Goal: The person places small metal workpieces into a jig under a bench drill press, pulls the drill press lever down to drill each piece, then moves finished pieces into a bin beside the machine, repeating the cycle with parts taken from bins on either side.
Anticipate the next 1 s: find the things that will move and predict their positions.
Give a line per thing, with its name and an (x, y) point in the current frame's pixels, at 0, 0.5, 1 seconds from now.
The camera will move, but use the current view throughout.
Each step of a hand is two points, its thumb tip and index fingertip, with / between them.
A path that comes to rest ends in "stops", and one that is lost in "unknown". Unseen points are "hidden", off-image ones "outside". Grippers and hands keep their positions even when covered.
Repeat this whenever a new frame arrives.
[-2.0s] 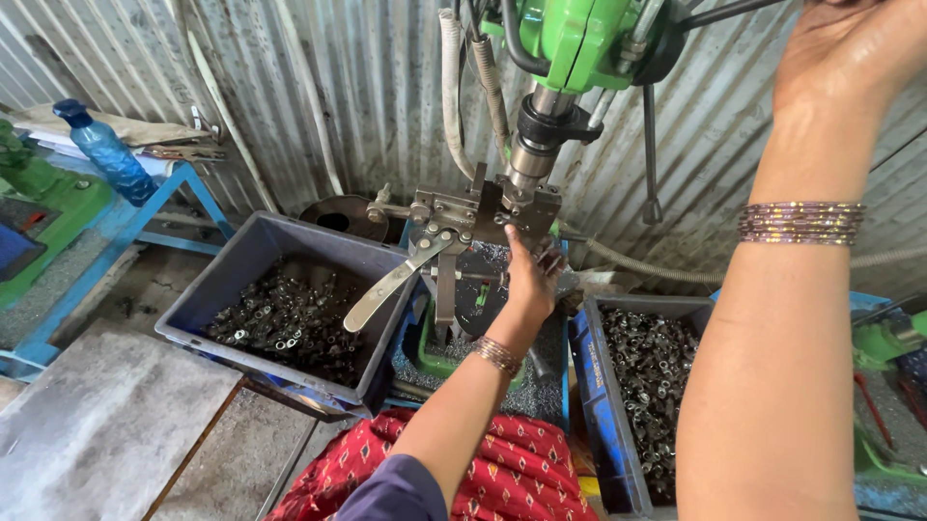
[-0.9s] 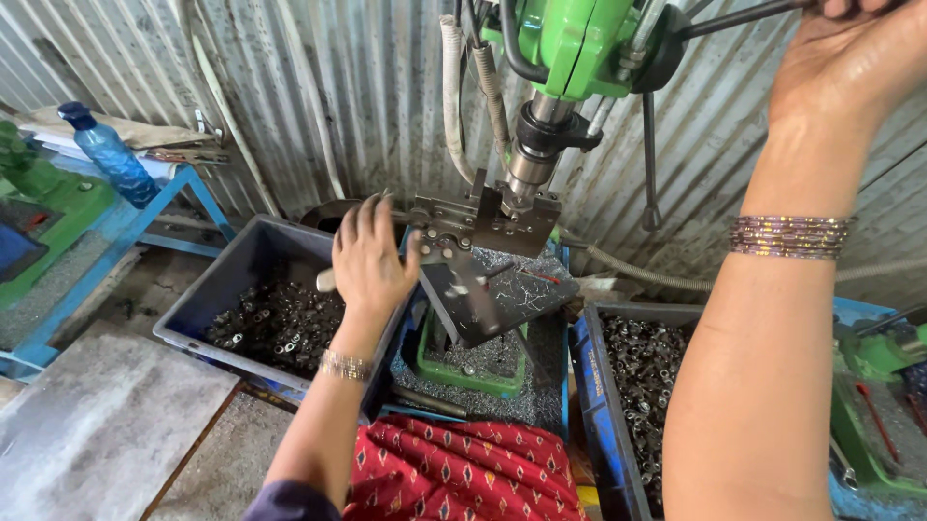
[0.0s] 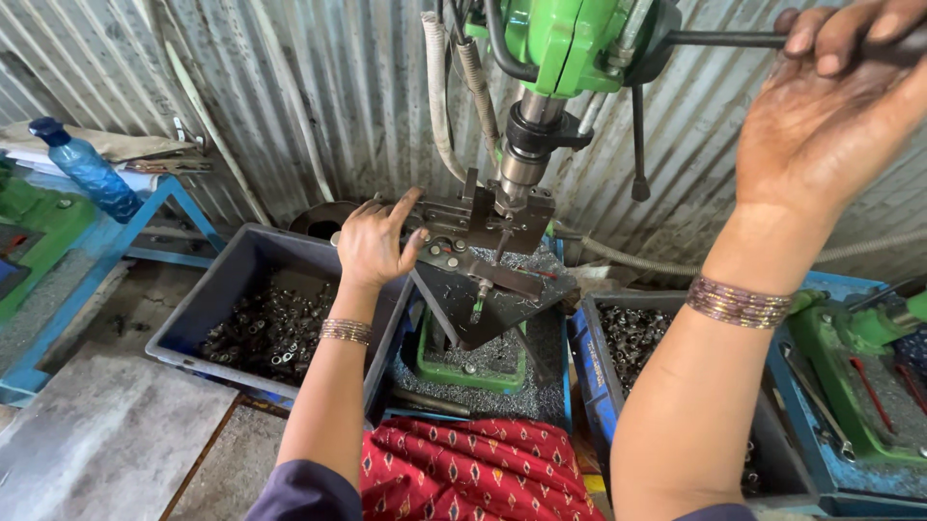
right hand: (909, 49)/(840, 99) (903, 70)/(827, 118) (900, 87)/(818, 134)

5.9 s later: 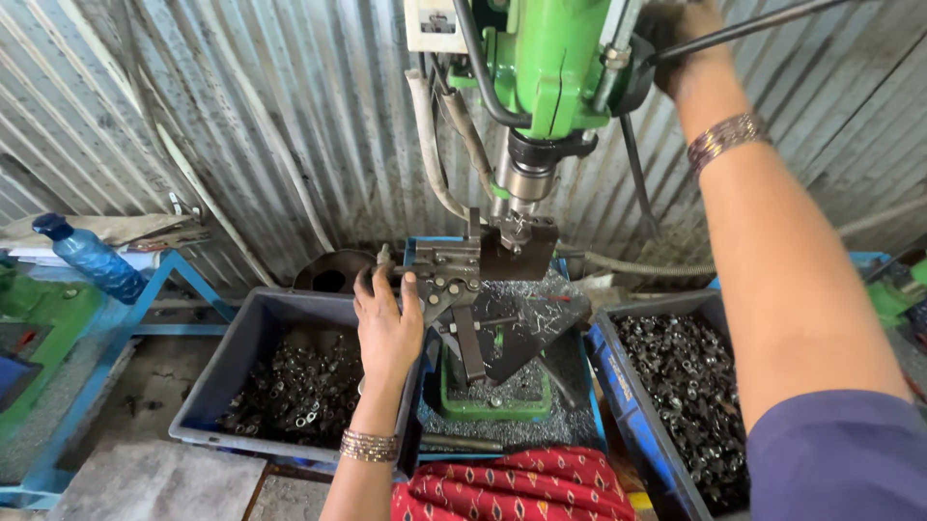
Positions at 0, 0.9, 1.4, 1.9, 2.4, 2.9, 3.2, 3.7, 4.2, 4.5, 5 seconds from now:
drill press feed lever: (710, 39) (652, 197) stops
left hand: (412, 277)/(386, 263) (396, 269)/(388, 261) (387, 272)/(383, 264) (387, 273)/(382, 266) (382, 271)/(378, 266) (370, 269)/(366, 266) (364, 271)/(361, 269) (361, 276)/(359, 272) (352, 275)/(348, 272) (358, 275)/(352, 272) (368, 272)/(363, 268)
right hand: outside (535, 355)/(537, 334) (503, 347)/(519, 306) (462, 347)/(463, 323) (546, 312)/(567, 281) (538, 306)/(542, 283) (550, 298)/(551, 278) (666, 418)/(676, 399) (697, 418)/(714, 399) (670, 386)/(690, 366) (678, 416)/(700, 403)

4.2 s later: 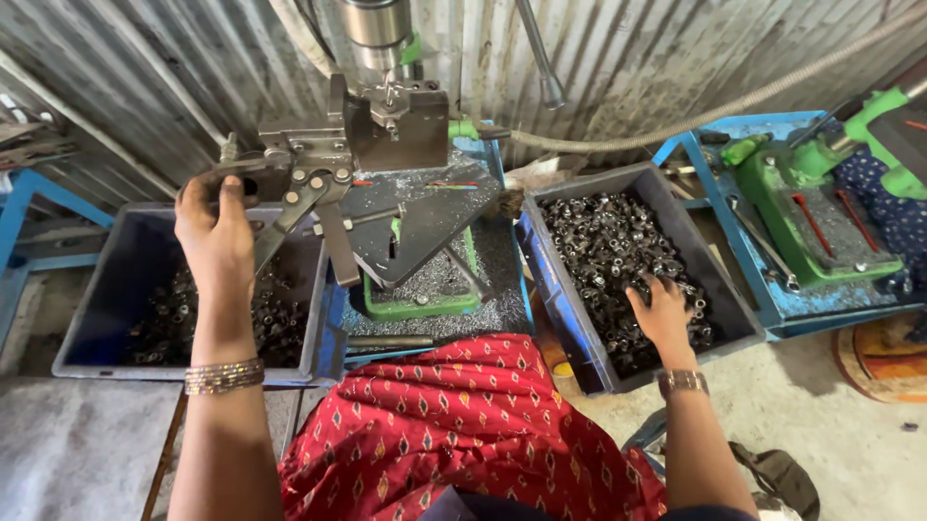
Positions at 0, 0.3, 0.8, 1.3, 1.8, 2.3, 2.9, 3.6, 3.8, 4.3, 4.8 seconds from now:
left hand: (234, 179)/(230, 175) (241, 178)/(235, 175) (252, 174)/(247, 169) (254, 172)/(251, 166) (259, 175)/(251, 170) (284, 161)/(277, 155) (285, 157)/(274, 152) (276, 163)/(264, 156) (273, 163)/(262, 159) stops
right hand: (626, 288)/(643, 269) (602, 262)/(623, 240) (609, 288)/(630, 274) (609, 265)/(633, 242) (612, 291)/(631, 269) (619, 267)/(640, 242) (619, 268)/(638, 252) (624, 294)/(643, 276) (626, 276)/(648, 259) (622, 293)/(645, 277) (613, 292)/(646, 284)

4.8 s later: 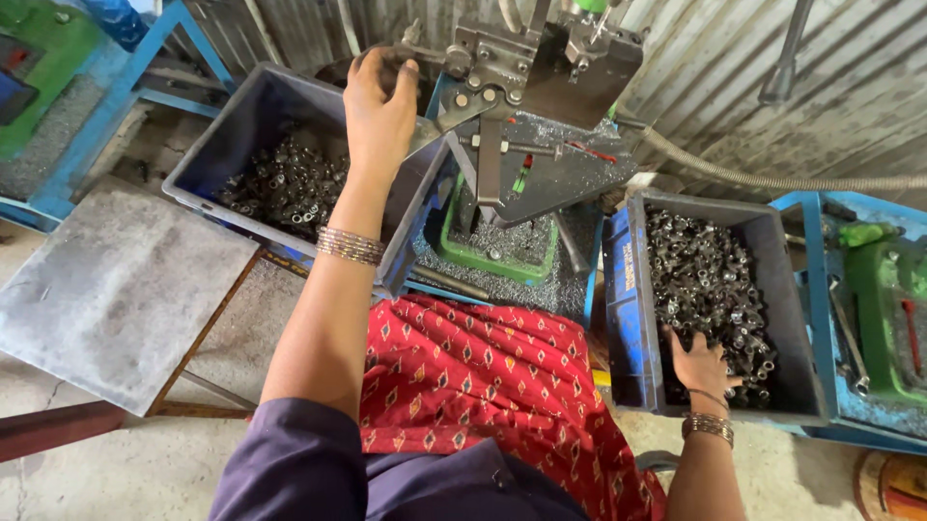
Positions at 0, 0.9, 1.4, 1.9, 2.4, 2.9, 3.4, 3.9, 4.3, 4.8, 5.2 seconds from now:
handful of small metal workpieces: hidden hidden (683, 337) (682, 349) (679, 350) (677, 348) (721, 348) (778, 287) (603, 137) (552, 143) (552, 143)
left hand: (411, 65)/(402, 57) (412, 63)/(408, 57) (415, 62)/(408, 53) (412, 67)/(405, 61) (415, 68)/(411, 62) (418, 67)/(415, 66) (427, 72)/(427, 68) (432, 79)/(427, 69) (427, 78)/(424, 69) (421, 80)/(418, 72) (406, 81)/(407, 76)
right hand: (663, 322)/(696, 327) (665, 335)/(696, 332) (659, 332)/(699, 325) (661, 340)/(688, 330) (658, 347)/(686, 339) (656, 340)/(679, 329) (693, 333)/(715, 334) (749, 270)/(767, 270) (578, 131)/(601, 121) (601, 107)/(616, 103) (732, 236)/(722, 235)

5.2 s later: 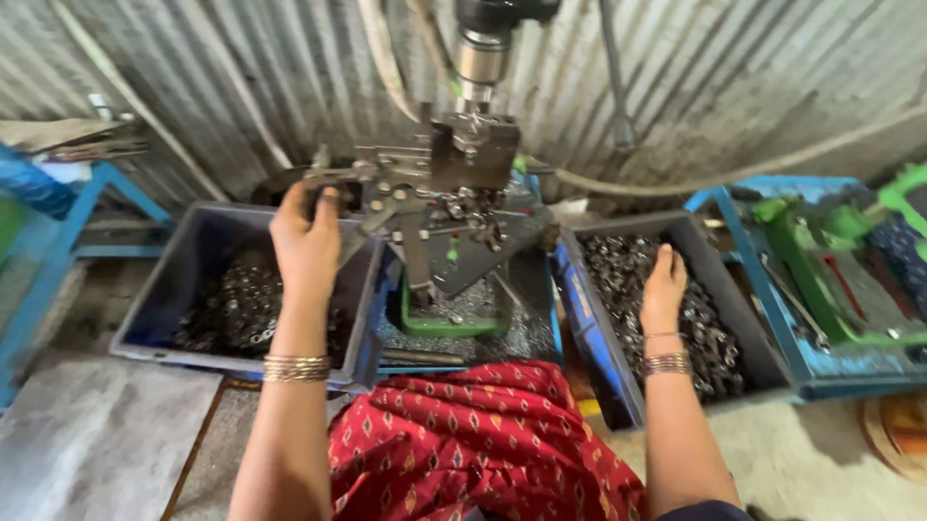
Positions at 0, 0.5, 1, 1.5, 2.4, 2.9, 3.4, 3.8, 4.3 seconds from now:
handful of small metal workpieces: hidden hidden hidden hidden (627, 291) (630, 304) (630, 306) stops
left hand: (332, 189)/(333, 184) (307, 190)/(310, 187) (308, 188)/(311, 182) (321, 188)/(322, 186) (331, 186)/(332, 181) (330, 184)/(334, 181) (330, 185)/(335, 182) (331, 185)/(333, 182) (329, 184)/(328, 181)
right hand: (667, 241)/(660, 241) (596, 274)/(604, 261) (574, 267)/(576, 258) (594, 288)/(594, 276) (601, 295)/(613, 274) (601, 298)/(621, 283) stops

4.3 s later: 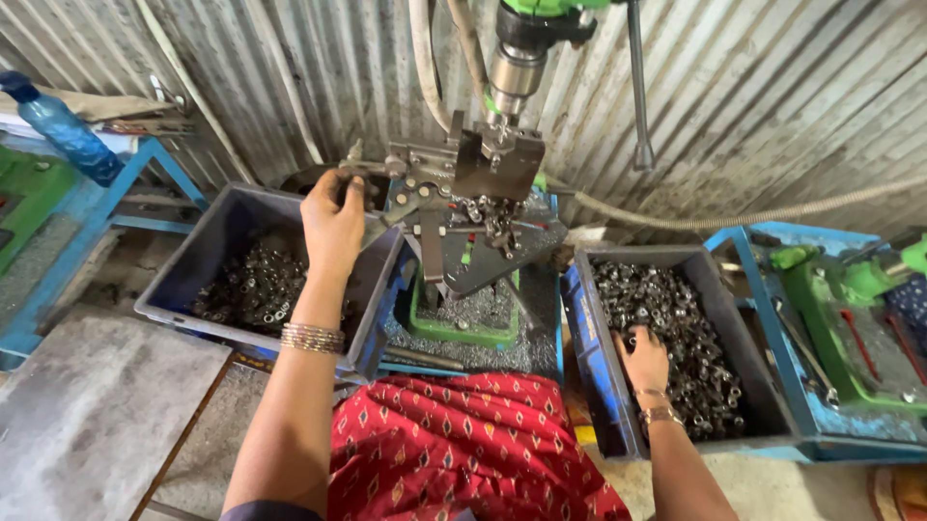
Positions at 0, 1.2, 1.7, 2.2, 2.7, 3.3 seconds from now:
handful of small metal workpieces: (634, 342) (489, 216) (468, 223) stops
left hand: (357, 178)/(356, 176) (363, 186)/(366, 183) (352, 189)/(354, 182) (347, 189)/(351, 180) (337, 187)/(338, 180) (346, 185)/(349, 181)
right hand: (609, 323)/(630, 318) (461, 233)/(473, 213) (534, 243)/(548, 232) (668, 354)/(707, 339) (668, 375)/(705, 347) (672, 374)/(707, 355)

